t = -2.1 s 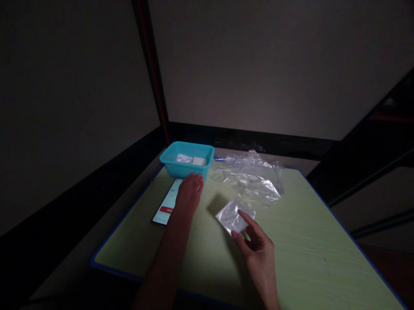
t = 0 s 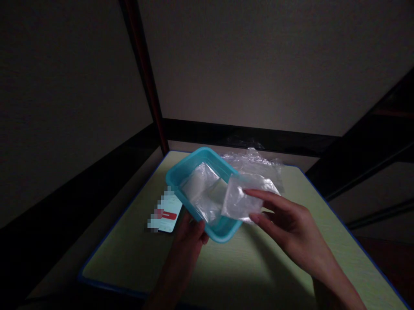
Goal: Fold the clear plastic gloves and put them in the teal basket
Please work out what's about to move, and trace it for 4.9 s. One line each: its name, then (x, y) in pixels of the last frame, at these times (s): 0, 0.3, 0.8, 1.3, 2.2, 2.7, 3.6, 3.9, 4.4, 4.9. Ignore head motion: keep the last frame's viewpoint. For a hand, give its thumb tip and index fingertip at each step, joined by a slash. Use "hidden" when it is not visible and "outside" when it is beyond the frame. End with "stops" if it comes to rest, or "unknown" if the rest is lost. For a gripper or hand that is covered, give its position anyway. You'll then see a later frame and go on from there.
teal plastic basket: (208, 194) (213, 196) (219, 199) (213, 199) (218, 199) (218, 200) (217, 200) (215, 197) (194, 167) (184, 156)
folded clear plastic glove: (242, 198) (218, 204) (216, 206) (212, 189) (205, 180) (204, 181) (205, 182) (205, 179) (192, 161) (181, 152)
left hand: (207, 217)/(199, 200) (210, 223)/(205, 206) (211, 225)/(208, 210) (208, 223)/(204, 207) (213, 224)/(211, 208) (214, 223)/(212, 209) (213, 223)/(211, 210) (211, 219)/(209, 206) (203, 184)/(194, 178) (196, 161)/(188, 164)
right hand: (249, 212)/(242, 193) (232, 214)/(210, 205) (229, 211)/(206, 210) (226, 196)/(208, 175) (214, 180)/(207, 176) (209, 188)/(209, 181) (207, 188)/(206, 176) (212, 179)/(207, 169) (225, 169)/(221, 163) (233, 178)/(228, 175)

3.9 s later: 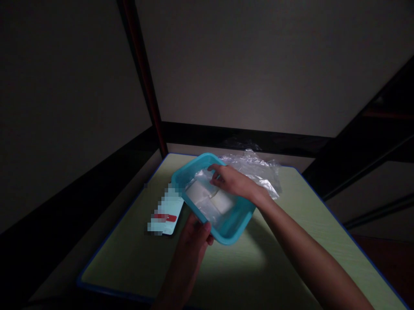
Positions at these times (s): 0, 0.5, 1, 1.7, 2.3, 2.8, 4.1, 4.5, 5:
teal plastic basket: (215, 198) (194, 169) (184, 159) (181, 161) stops
folded clear plastic glove: (204, 181) (191, 164) (180, 155) (177, 158) stops
unfolded clear plastic glove: hidden hidden (252, 181) (252, 181) (252, 181) (251, 185) (267, 212) (258, 221) (244, 210)
left hand: (212, 221)/(209, 208) (203, 186)/(194, 180) (195, 163)/(188, 166) (193, 160)/(187, 169) (235, 210)/(237, 206) (251, 231)/(247, 230) (248, 220)/(249, 207) (245, 222)/(239, 224) (232, 207)/(226, 208)
right hand: (212, 181)/(207, 171) (224, 171)/(220, 165) (232, 179)/(227, 177) (244, 196)/(238, 194) (268, 195)/(264, 194) (270, 199)/(265, 195) (271, 218)/(254, 186) (270, 194)/(256, 178) (259, 204)/(256, 184)

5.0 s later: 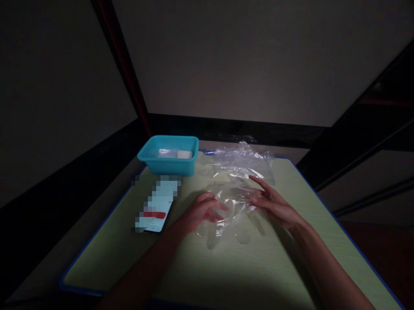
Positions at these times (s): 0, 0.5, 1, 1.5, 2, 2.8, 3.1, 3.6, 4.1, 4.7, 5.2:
unfolded clear plastic glove: (234, 205) (233, 202) (226, 200) (224, 205) (218, 226) (235, 242) (234, 243) (235, 241) (238, 233) (232, 231) (232, 229)
left hand: (223, 201)/(217, 203) (215, 201)/(212, 201) (207, 195)/(202, 188) (207, 197)/(213, 188) (217, 207)/(224, 198) (247, 256)/(250, 232) (249, 259)/(254, 233) (250, 265)/(256, 235) (237, 244)/(239, 218) (229, 218)/(227, 207) (226, 212)/(224, 194)
right hand: (250, 198)/(248, 177) (257, 189)/(264, 177) (240, 207)/(234, 208) (233, 228)/(225, 227) (218, 256)/(211, 247) (232, 209)/(221, 207) (230, 209)/(218, 203) (228, 208)/(216, 200) (236, 204)/(229, 191) (235, 205)/(233, 189) (228, 208)/(226, 191)

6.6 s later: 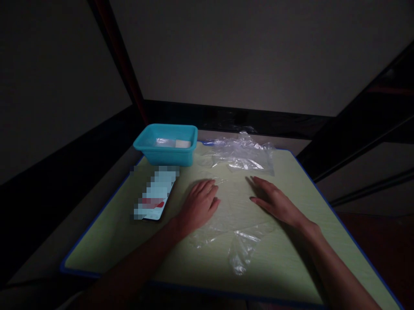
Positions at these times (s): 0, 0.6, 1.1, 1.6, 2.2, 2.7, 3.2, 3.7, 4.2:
unfolded clear plastic glove: (233, 216) (232, 217) (232, 212) (232, 187) (228, 191) (227, 197) (226, 198) (222, 207) (225, 209)
left hand: (217, 200)/(219, 191) (214, 198)/(218, 197) (205, 190)/(211, 196) (206, 188)/(215, 185) (197, 192)/(208, 184) (204, 189)/(205, 179) (197, 187)/(201, 172) (191, 179)/(194, 170) (195, 187)/(200, 176)
right hand: (251, 198)/(249, 179) (252, 200)/(254, 198) (255, 188)/(258, 194) (258, 192)/(260, 197) (267, 205)/(251, 196) (264, 195)/(258, 194) (231, 222)/(223, 198) (237, 231)/(229, 207) (232, 229)/(223, 207)

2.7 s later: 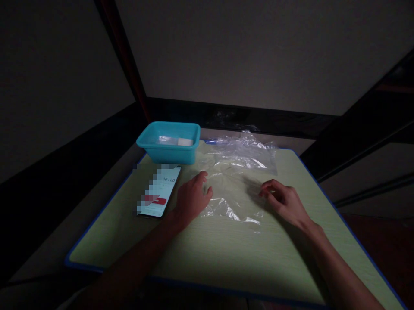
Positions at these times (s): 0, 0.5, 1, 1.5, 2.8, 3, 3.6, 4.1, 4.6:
unfolded clear plastic glove: (230, 195) (228, 197) (224, 205) (227, 207) (231, 207) stops
left hand: (206, 187)/(207, 177) (199, 185)/(204, 170) (193, 177)/(197, 168) (197, 185)/(202, 174) (209, 188)/(217, 181) (243, 214)/(248, 197) (245, 214)/(240, 194) (214, 199)/(215, 184) (203, 193)/(204, 178)
right hand: (266, 194)/(261, 193) (233, 220)/(225, 196) (239, 229)/(231, 206) (234, 227)/(225, 205) (237, 224)/(229, 200) (253, 221)/(246, 198) (248, 224)/(251, 205) stops

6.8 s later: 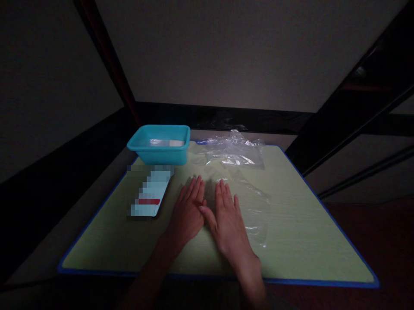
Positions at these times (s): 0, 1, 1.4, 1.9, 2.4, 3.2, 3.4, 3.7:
unfolded clear plastic glove: (225, 204) (225, 204) (224, 206) (222, 211) (223, 214) stops
left hand: (200, 201)/(203, 184) (203, 199)/(204, 184) (200, 203)/(200, 187) (206, 202)/(208, 184) (209, 200)/(210, 186) (220, 186)/(225, 175) (221, 191)/(228, 182) (213, 193)/(218, 184)
right hand: (199, 204)/(215, 184) (239, 219)/(251, 200) (243, 225)/(254, 202) (221, 219)/(229, 197) (227, 221)/(238, 201) (246, 214)/(247, 195) (243, 217)/(245, 197) (240, 217)/(239, 196)

